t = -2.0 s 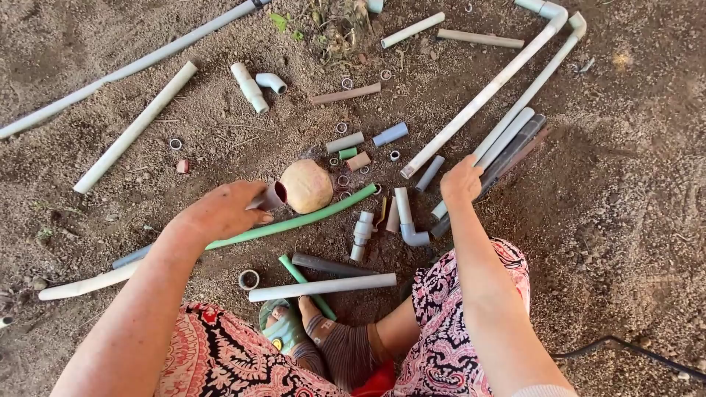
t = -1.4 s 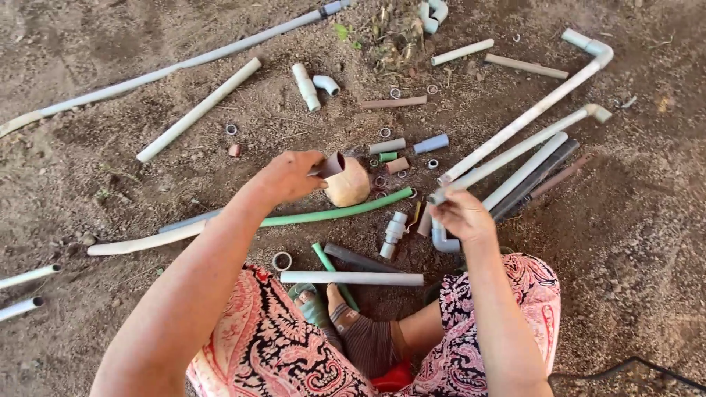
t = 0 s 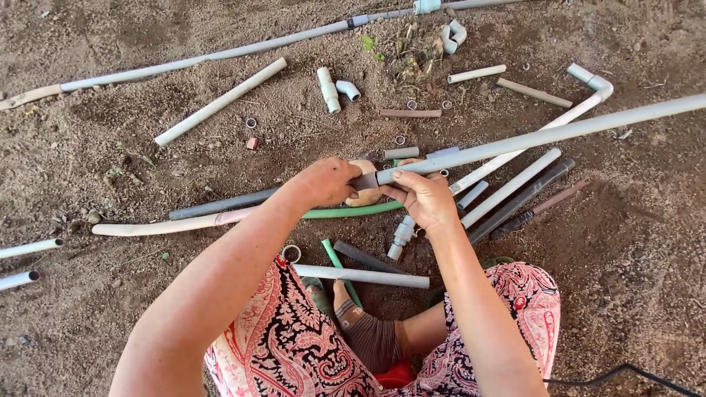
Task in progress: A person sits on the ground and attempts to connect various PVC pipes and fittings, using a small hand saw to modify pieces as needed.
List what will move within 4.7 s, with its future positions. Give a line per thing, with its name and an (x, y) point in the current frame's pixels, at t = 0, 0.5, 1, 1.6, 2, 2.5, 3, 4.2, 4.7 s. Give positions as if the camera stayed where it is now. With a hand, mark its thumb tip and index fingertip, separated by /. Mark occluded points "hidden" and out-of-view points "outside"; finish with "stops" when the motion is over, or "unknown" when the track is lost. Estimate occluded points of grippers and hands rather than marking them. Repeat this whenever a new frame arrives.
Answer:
long beige and pink pipe: (224, 217) (226, 219) (220, 224) (234, 226) (203, 242) (147, 267) (141, 273) (159, 275) (187, 265)
grey pipe with small elbow: (552, 135) (559, 127) (533, 152) (557, 145) (512, 151) (558, 182) (546, 194) (553, 190) (553, 190)
straight off-white pipe: (512, 187) (512, 187) (512, 187) (512, 187) (512, 187) (512, 187) (507, 182) (503, 169) (502, 151)
left hand: (355, 192)/(354, 188) (358, 201)/(354, 193) (367, 207)/(361, 194) (370, 217)/(361, 203) (367, 216)/(364, 207) (348, 171)/(331, 171) (344, 174)/(325, 166) (360, 189)/(342, 172) (383, 204)/(370, 182)
right hand: (396, 178)/(403, 167) (378, 181)/(388, 176) (446, 160)/(442, 165) (435, 168)/(440, 174) (442, 160)/(444, 170) (523, 188)/(524, 201) (463, 211)/(475, 216) (448, 200)/(448, 191) (422, 173)/(432, 163)

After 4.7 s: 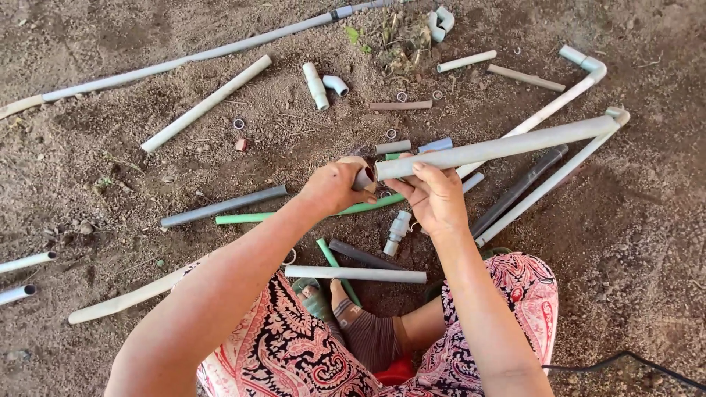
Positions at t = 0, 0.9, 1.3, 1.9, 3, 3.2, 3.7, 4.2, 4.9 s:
long beige and pink pipe: (182, 276) (203, 256) (205, 253) (212, 248) (216, 236) (215, 237) (212, 244) (211, 250) (212, 250)
straight off-white pipe: (496, 148) (518, 156) (522, 160) (538, 145) (504, 122) (504, 103) (510, 97) (510, 94) (490, 118)
left hand: (379, 202)/(364, 179) (388, 200)/(373, 176) (388, 203)/(373, 178) (387, 203)/(372, 178) (386, 206)/(376, 183) (383, 215)/(376, 188) (384, 227)/(378, 199) (389, 225)/(378, 202) (390, 230)/(379, 211)
right hand: (416, 169)/(426, 157) (409, 176)/(424, 164) (409, 174)/(424, 164) (410, 181)/(427, 165) (413, 160)/(427, 160) (408, 158)/(422, 157) (404, 163)/(420, 158) (395, 167)/(412, 162) (399, 171)/(417, 173)

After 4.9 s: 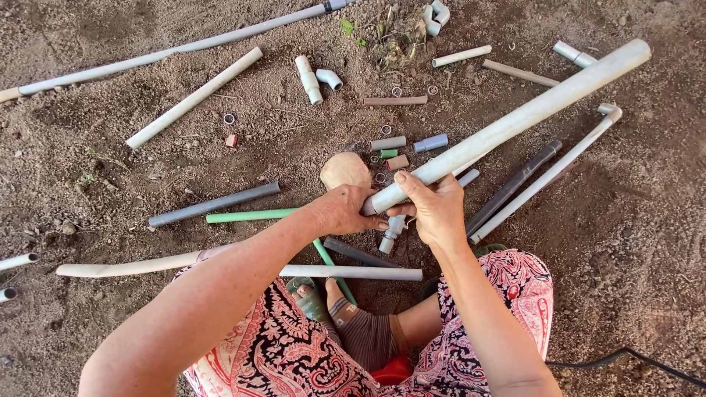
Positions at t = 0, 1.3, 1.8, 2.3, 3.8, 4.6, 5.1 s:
long beige and pink pipe: (205, 255) (195, 261) (200, 257) (191, 263) (188, 227) (170, 231) (172, 229)
straight off-white pipe: (510, 126) (495, 141) (489, 143) (492, 148) (492, 195) (479, 251) (479, 251)
straight light grey pipe: (351, 272) (351, 272) (351, 272) (351, 272) (351, 272) (335, 273) (356, 256)
left hand: (388, 230)/(376, 210) (387, 235)/(373, 212) (383, 233)/(369, 204) (383, 246)/(370, 209) (319, 182)/(313, 163) (292, 202)/(293, 173) (302, 202)/(303, 172)
right hand: (398, 171)/(416, 173) (402, 174)/(413, 177) (398, 175)/(409, 179) (399, 178)/(411, 182) (442, 196)/(440, 203) (353, 278)/(346, 266) (388, 246)/(394, 239)

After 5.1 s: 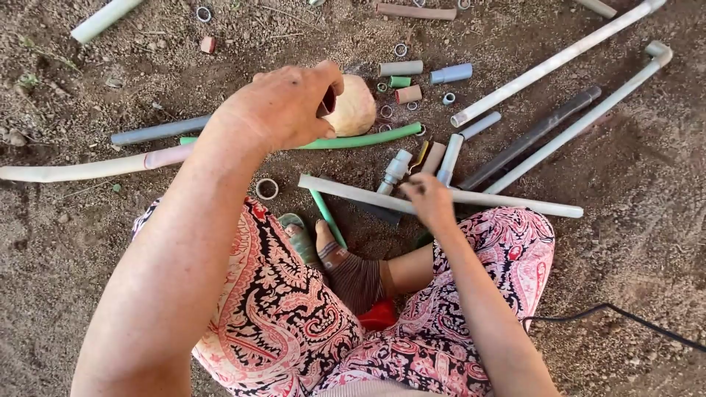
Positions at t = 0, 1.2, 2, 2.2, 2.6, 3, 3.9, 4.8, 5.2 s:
long beige and pink pipe: (160, 159) (180, 152) (185, 162) (185, 166) (182, 173) (185, 175) (184, 182) (182, 180) (180, 159)
straight light grey pipe: (370, 197) (377, 221) stops
long curved green pipe: (314, 143) (326, 157) (565, 168) (595, 150) (599, 130) (625, 116) (615, 79) (610, 110) (609, 108)
left hand: (327, 136)/(329, 95) (366, 126)/(359, 79) (361, 140)/(357, 118) (366, 154)/(363, 129) (367, 163)/(362, 131) (365, 172)/(360, 141) (388, 168)/(375, 147) (390, 161)/(379, 140) (385, 122)/(369, 105)
right hand: (405, 189)/(412, 181) (382, 161)/(386, 144) (472, 129)/(461, 126) (467, 123)/(465, 122) (472, 112)/(477, 108) (456, 121)/(469, 109) (544, 86)/(533, 82) outside/(655, 81) (677, 59)/(645, 81)

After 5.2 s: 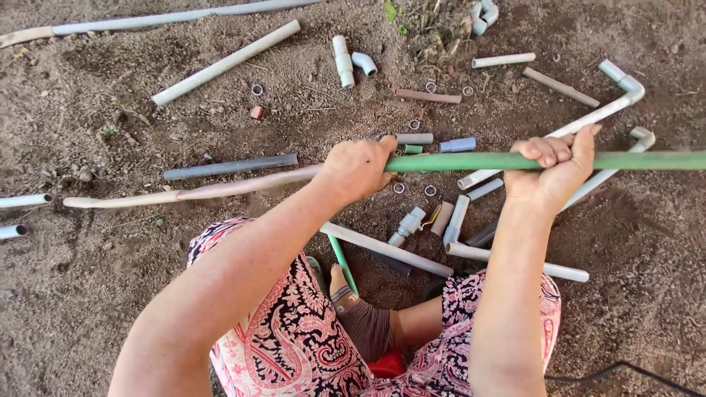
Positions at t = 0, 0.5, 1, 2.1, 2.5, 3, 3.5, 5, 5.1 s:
long beige and pink pipe: (215, 191) (218, 192) (207, 198) (232, 203) stops
long curved green pipe: (557, 161) (490, 159) (501, 163) (468, 168) stops
long joined black, green and white pipe: (24, 201) (24, 201) (24, 201) (24, 201) (24, 201) (24, 201) (24, 201) (79, 202) (80, 206)
left hand: (389, 168)/(377, 154) (374, 186)/(371, 161) (370, 180)/(371, 167) (405, 202)/(410, 166) (393, 179)/(393, 134) (182, 196)/(180, 193) (96, 202)/(83, 199) (286, 220)/(286, 200) (277, 175)/(284, 161)
right hand: (599, 129)/(579, 142) (539, 151)/(541, 154) (458, 142)/(450, 151) (418, 224)/(430, 211) (365, 216)/(375, 202) (296, 242)/(291, 222) (278, 244)/(271, 223) stops

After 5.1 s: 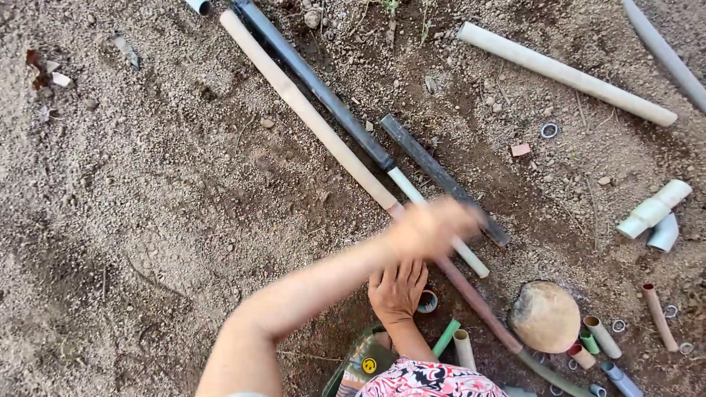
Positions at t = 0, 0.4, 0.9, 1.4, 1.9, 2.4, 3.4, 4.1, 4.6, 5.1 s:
straight light grey pipe: (464, 351) (464, 351) (464, 351) (464, 351) (464, 351) (464, 351) (464, 351) (464, 351) outside outside
long joined black, green and white pipe: (260, 28) (267, 18) (262, 19) (371, 172) (383, 173) (383, 173) (383, 173) (383, 173) (413, 181) outside
long light blue pipe: (197, 4) (197, 4) (197, 4) (197, 4) (197, 4) outside outside (236, 19) (291, 69) (291, 69)
left hand: (457, 232)/(478, 224) (312, 60)/(313, 51) (337, 99)/(333, 92) (431, 268)/(443, 247) (281, 54)/(281, 54) (228, 1)/outside (253, 50)/(248, 49) (302, 112)/(293, 85) (437, 237)/(453, 221) outside
right hand: (377, 264)/(395, 245) (377, 263)/(395, 243) (376, 266)/(394, 245) (378, 264)/(394, 248) (379, 263)/(397, 243) (381, 261)/(400, 240) (384, 264)/(403, 244) (380, 263)/(401, 246) (471, 320)/(466, 315) (549, 359)/(546, 352)

